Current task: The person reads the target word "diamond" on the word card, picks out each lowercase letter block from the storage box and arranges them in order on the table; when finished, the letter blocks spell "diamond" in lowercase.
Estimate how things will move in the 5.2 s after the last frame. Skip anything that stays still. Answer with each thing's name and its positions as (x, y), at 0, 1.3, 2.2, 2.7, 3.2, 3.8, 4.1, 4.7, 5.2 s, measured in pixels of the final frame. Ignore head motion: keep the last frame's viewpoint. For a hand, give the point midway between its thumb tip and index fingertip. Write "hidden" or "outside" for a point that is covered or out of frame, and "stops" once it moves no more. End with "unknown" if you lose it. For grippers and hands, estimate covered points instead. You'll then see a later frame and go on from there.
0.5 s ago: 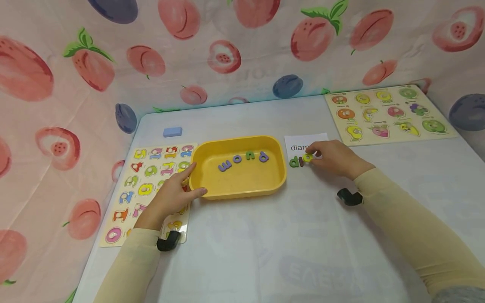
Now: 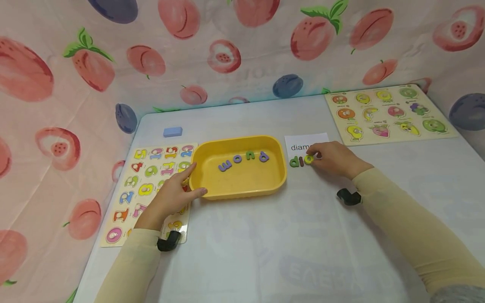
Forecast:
right hand: (310, 159) (310, 160) (310, 159) (310, 144) (288, 143) (251, 160) (238, 166) (229, 171) (230, 173)

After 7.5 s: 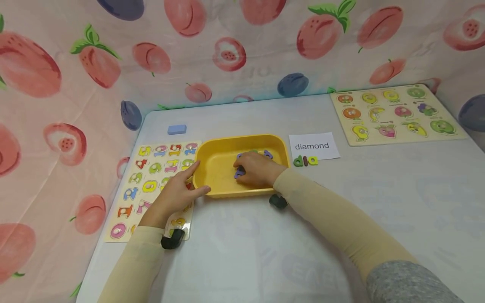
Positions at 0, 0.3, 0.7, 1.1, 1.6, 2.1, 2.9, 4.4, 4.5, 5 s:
purple letter m block: (239, 173) (240, 174) (239, 174) (237, 171) (239, 167) (255, 159) (289, 151) (326, 157) stops
right hand: (237, 173) (238, 172) (238, 173) (238, 172) (240, 169) (256, 163) (290, 156) (327, 159) stops

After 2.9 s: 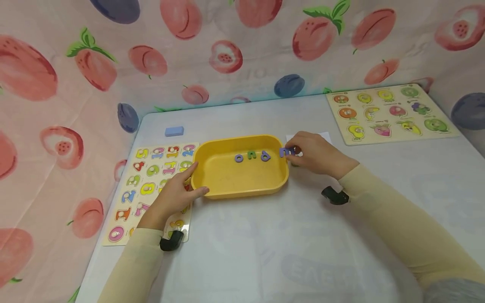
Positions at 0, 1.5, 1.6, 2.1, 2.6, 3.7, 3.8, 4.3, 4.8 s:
purple letter m block: (286, 151) (323, 157) stops
right hand: (288, 156) (324, 158) (324, 158) (323, 160) (322, 160) (323, 157) (323, 154) (301, 149) (262, 157)

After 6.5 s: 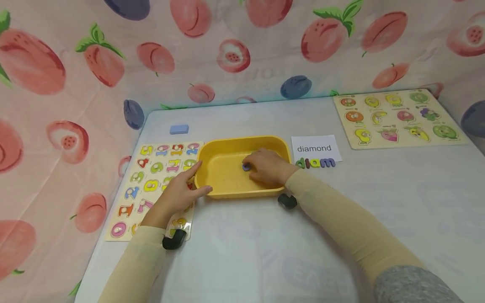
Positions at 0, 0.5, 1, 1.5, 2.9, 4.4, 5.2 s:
purple letter o block: (246, 167) (248, 171) (250, 173) (249, 169) (303, 145) (342, 154) (340, 159)
right hand: (247, 169) (247, 171) (247, 172) (248, 168) (302, 146) (339, 155) (339, 160)

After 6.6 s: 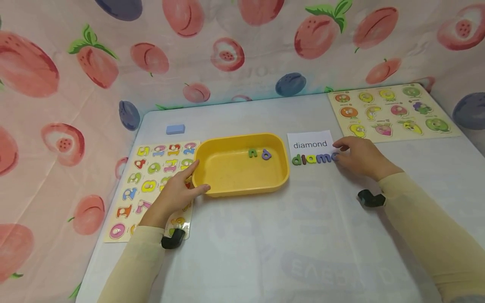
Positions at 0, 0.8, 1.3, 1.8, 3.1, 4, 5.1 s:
green letter n block: (252, 153) (252, 153) (252, 153) (253, 154) (253, 158) (253, 160) (254, 164)
right hand: (334, 153) (297, 148) (268, 155) (253, 157) (254, 162) (255, 164) (256, 167)

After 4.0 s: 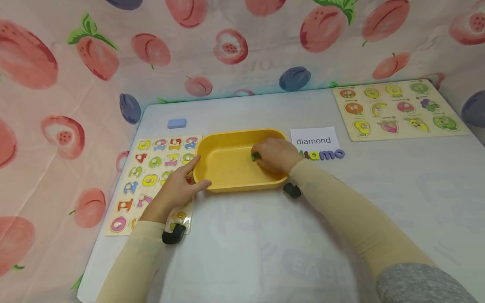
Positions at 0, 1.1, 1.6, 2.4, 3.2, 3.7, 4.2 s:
green letter n block: (255, 157) (256, 160) (255, 161) (255, 157) (295, 142) (328, 144) (350, 149)
right hand: (258, 161) (258, 163) (256, 162) (257, 158) (297, 145) (329, 146) (349, 151)

